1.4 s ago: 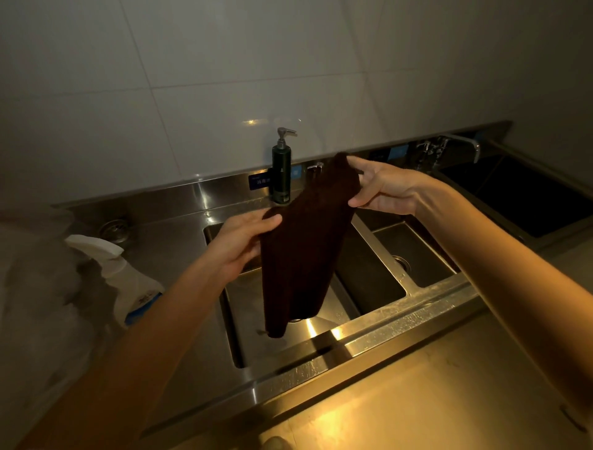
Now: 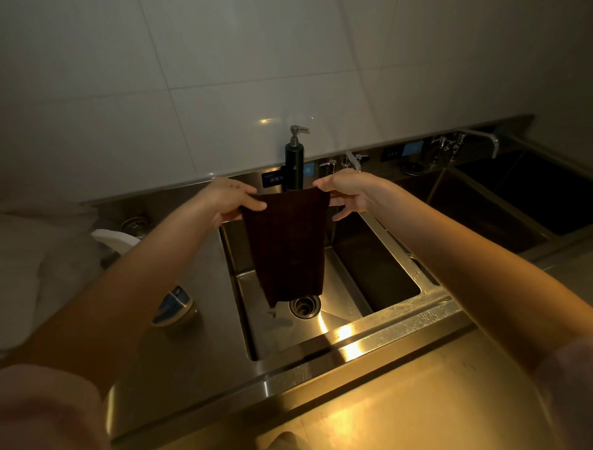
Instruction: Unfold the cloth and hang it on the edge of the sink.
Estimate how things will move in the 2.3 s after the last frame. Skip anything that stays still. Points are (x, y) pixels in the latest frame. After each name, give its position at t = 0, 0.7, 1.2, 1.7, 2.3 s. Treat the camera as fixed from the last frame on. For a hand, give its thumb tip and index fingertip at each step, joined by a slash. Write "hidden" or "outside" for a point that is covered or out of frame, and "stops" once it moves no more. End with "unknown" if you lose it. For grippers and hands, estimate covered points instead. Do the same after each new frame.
dark brown cloth: (288, 244) (281, 242) (292, 310) (297, 344) (307, 400)
left hand: (262, 206)/(261, 192) (253, 206)/(247, 198) (265, 282)/(260, 274) (272, 331)/(267, 322) outside
right hand: (319, 192)/(313, 188) (313, 199)/(310, 191) (323, 269)/(320, 265) (338, 311)/(330, 303) (366, 443)/(355, 429)

